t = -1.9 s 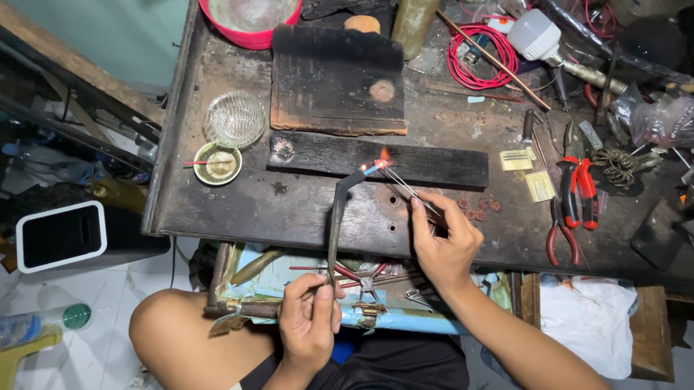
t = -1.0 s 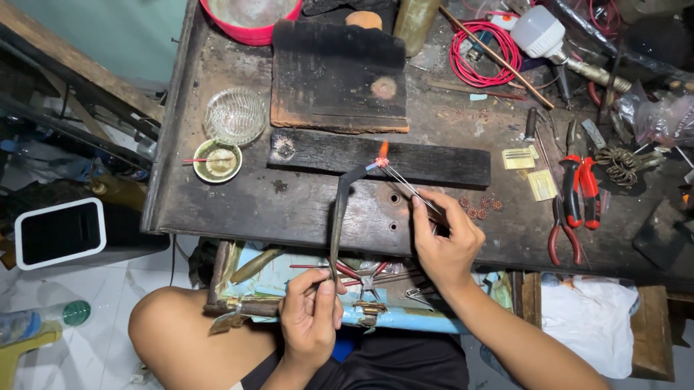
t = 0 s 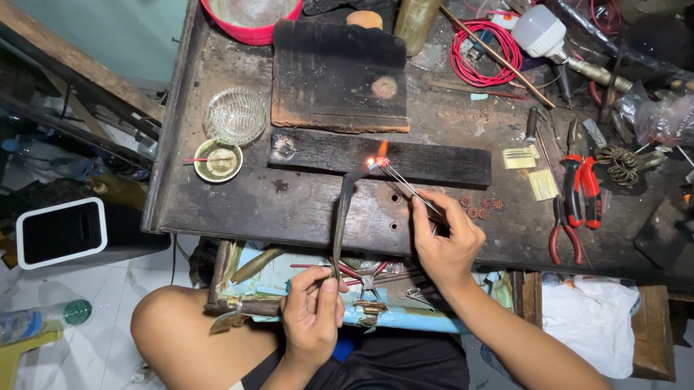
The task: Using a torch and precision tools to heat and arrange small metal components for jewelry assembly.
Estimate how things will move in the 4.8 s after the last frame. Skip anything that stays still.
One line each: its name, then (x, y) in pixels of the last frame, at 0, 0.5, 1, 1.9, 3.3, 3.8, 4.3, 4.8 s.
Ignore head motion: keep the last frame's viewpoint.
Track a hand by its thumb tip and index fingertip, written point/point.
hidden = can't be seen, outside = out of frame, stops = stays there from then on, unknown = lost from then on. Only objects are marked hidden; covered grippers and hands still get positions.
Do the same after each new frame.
metal gas torch with bent nozzle: (337, 238) (338, 238) (336, 236) (337, 236) (341, 236) (325, 230) (83, 116) hidden
curved steel tweezers: (414, 192) (414, 192) (414, 192) (414, 191) (415, 192) (420, 196) (415, 208) (407, 206)
left hand: (331, 286)/(330, 274) (331, 285)/(330, 274) (329, 284)/(330, 273) (330, 284)/(330, 273) (334, 280)/(335, 269) (310, 277)/(309, 265) (59, 118)/(53, 108) (102, 140)/(100, 130)
right hand: (418, 199)/(422, 194) (419, 199)/(422, 194) (419, 200)/(422, 194) (419, 199)/(422, 194) (420, 200)/(423, 195) (425, 203)/(427, 200) (419, 211)/(422, 211) (410, 213)/(414, 219)

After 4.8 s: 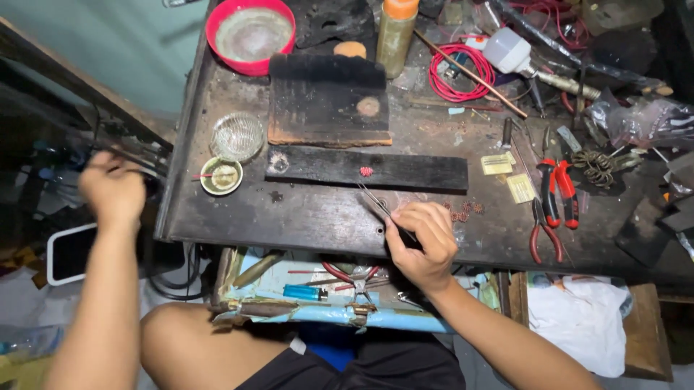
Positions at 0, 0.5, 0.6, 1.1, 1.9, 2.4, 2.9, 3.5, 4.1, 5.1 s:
curved steel tweezers: (385, 210) (375, 220) (376, 216) (325, 158) (333, 149) (334, 155) (386, 200) (404, 207) (403, 206) (407, 212)
small round filigree ornament: (365, 171) (365, 171) (365, 171) (365, 171) (365, 171) (368, 165) (375, 163) (386, 175) (388, 177) (396, 187)
left hand: (123, 166)/(122, 157) (374, 236)/(375, 231) (376, 229)/(377, 225) (319, 162)/(328, 159) (326, 143)/(332, 146) (322, 152)/(330, 155) (392, 212)/(386, 217) (415, 220)/(404, 230) (411, 221)/(399, 233) (411, 224)/(401, 233)
right hand: (388, 217)/(391, 222) (380, 225)/(384, 237) (380, 227)/(383, 238) (374, 236)/(382, 225) (374, 230)/(381, 223) (378, 231)/(383, 224) (399, 256)/(406, 222) (436, 263)/(428, 231) stops

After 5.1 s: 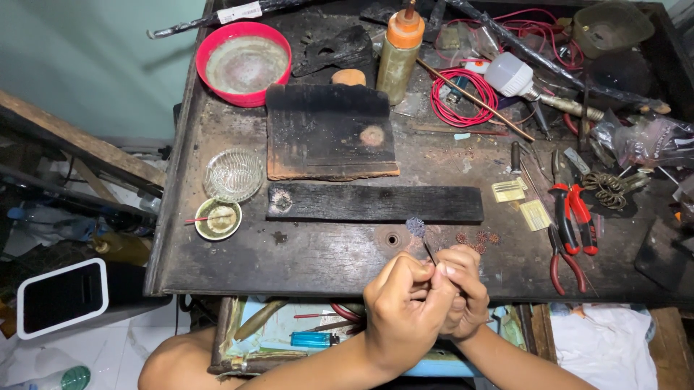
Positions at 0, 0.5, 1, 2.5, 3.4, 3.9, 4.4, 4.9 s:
curved steel tweezers: (433, 258) (382, 228) (341, 226) (332, 228) (344, 233) (330, 221) (318, 216) (294, 217)
small round filigree ornament: (415, 226) (384, 188) (366, 201) (353, 205) (365, 210) (353, 199) (343, 197) (322, 198)
left hand: (439, 272)/(428, 282) (386, 251)/(389, 253) (332, 236)/(340, 240) (327, 237)/(327, 230) (329, 234)/(336, 233) (322, 224)/(324, 217) (313, 220)/(314, 214) (282, 218)/(287, 219)
right hand: (460, 303)/(448, 274) (451, 294)/(446, 256) (463, 286)/(452, 262) (470, 274)/(453, 259) (426, 344)/(413, 345) unknown

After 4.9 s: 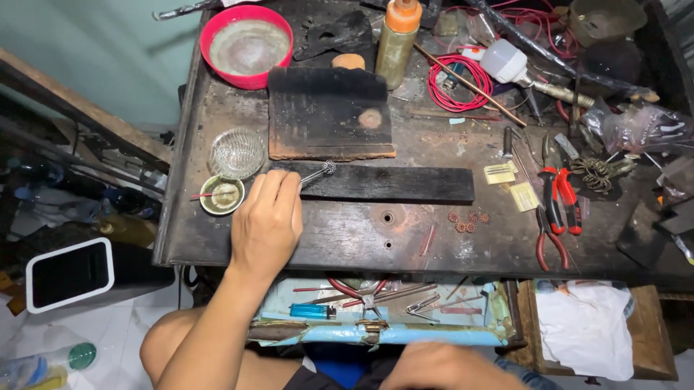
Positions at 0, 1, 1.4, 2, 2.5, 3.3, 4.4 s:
curved steel tweezers: (303, 182) (298, 177) (282, 163) (324, 165) (304, 183) (310, 182) (311, 182)
small round copper filigree ornament: (484, 218) (484, 218) (472, 200) (402, 168) (399, 174) (370, 183) (372, 181)
left hand: (292, 182)/(296, 184) (293, 179)/(294, 176) (274, 171)/(277, 167) (328, 181)/(332, 170) (300, 188)/(300, 173) (304, 190)/(309, 180) (304, 189)/(310, 180)
right hand: (395, 385)/(381, 366) (490, 220)/(489, 204) (472, 204)/(480, 189) (406, 175)/(406, 160) (402, 181)/(406, 165) (377, 182)/(374, 179) (381, 184)/(375, 168)

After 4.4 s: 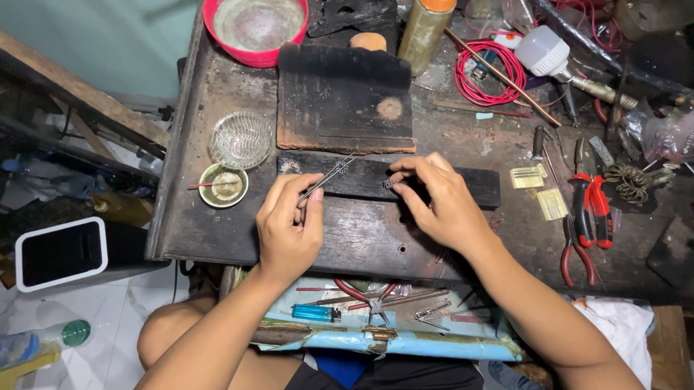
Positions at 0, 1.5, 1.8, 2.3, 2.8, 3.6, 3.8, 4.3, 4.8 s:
curved steel tweezers: (322, 182) (331, 185) (332, 186) (333, 186) (331, 186) (330, 188) (320, 199) (324, 236) (316, 244)
left hand: (313, 189)/(321, 179) (320, 192)/(329, 182) (320, 192)/(330, 183) (320, 192)/(330, 183) (321, 193)/(329, 183) (319, 193)/(327, 181) (321, 200)/(331, 194) (329, 237)/(329, 225) (322, 242)/(319, 241)
right hand: (398, 186)/(393, 168) (393, 188)/(387, 178) (393, 188)/(387, 180) (393, 187)/(387, 179) (394, 187)/(388, 178) (398, 185)/(392, 176) (414, 175)/(409, 169) (422, 180)/(418, 178) (426, 177)/(423, 177)

